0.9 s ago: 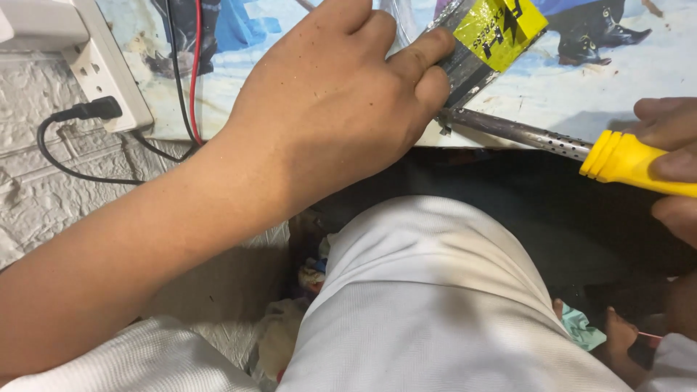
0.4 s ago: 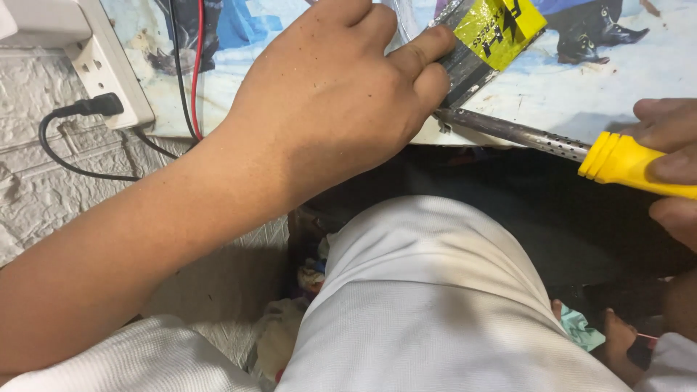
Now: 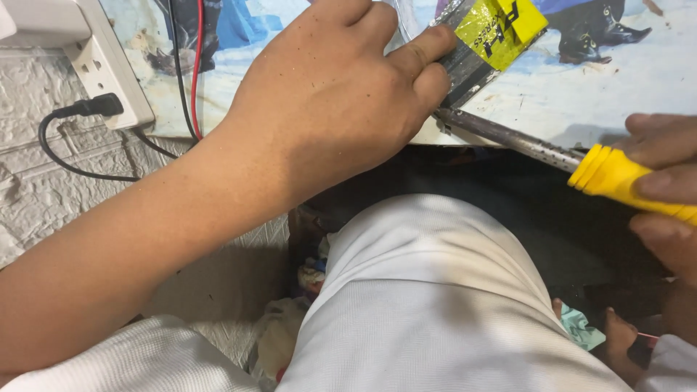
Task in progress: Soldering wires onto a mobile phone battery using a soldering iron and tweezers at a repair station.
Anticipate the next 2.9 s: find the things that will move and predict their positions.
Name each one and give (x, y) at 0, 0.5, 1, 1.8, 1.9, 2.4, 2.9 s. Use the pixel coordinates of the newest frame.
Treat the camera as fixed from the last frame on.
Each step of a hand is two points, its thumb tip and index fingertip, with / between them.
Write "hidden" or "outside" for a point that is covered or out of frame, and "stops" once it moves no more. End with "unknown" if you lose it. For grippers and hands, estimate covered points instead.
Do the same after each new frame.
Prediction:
left hand: (395, 70)/(395, 87) (413, 77)/(404, 86) (410, 73)/(402, 85) (405, 73)/(398, 83) (409, 76)/(403, 79) (402, 73)/(403, 75) (399, 75)/(391, 86)

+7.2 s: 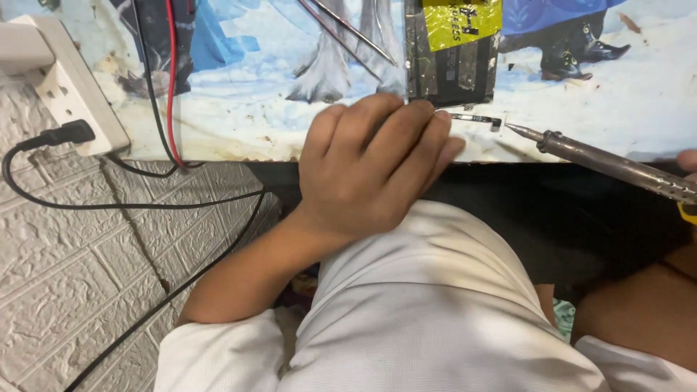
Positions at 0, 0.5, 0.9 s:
yellow-handled soldering iron: hidden (615, 206) (637, 209)
left hand: (461, 138)/(442, 121) (459, 163)/(434, 131) (452, 107)/(457, 82)

